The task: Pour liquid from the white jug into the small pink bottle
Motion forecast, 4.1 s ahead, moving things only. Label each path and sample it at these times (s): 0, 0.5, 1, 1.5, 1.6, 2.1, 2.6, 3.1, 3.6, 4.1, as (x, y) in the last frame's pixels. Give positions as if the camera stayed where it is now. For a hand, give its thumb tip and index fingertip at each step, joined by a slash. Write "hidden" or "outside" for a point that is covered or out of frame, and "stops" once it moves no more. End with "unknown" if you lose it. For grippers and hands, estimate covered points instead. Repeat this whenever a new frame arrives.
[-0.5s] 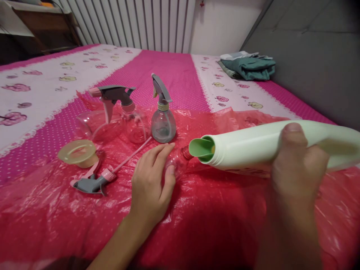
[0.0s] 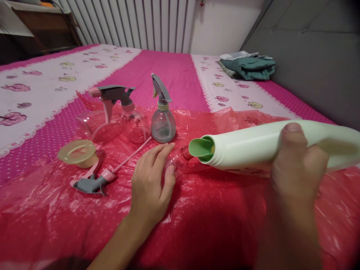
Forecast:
right hand: (288, 121)/(271, 140) (289, 121)/(269, 140) (289, 120)/(268, 139) (289, 120)/(268, 140) (289, 121)/(268, 141) (289, 121)/(271, 140) (290, 122)/(272, 141) (288, 123)/(271, 140) (284, 122)/(274, 141) (269, 124)/(271, 140)

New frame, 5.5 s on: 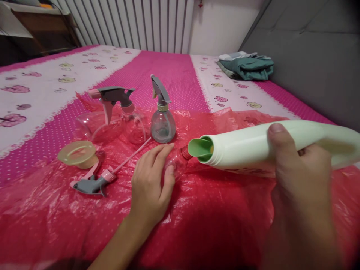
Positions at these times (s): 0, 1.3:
white jug with green spout: (274, 146) (281, 142)
right hand: (270, 125)/(269, 135) (257, 134)/(276, 124)

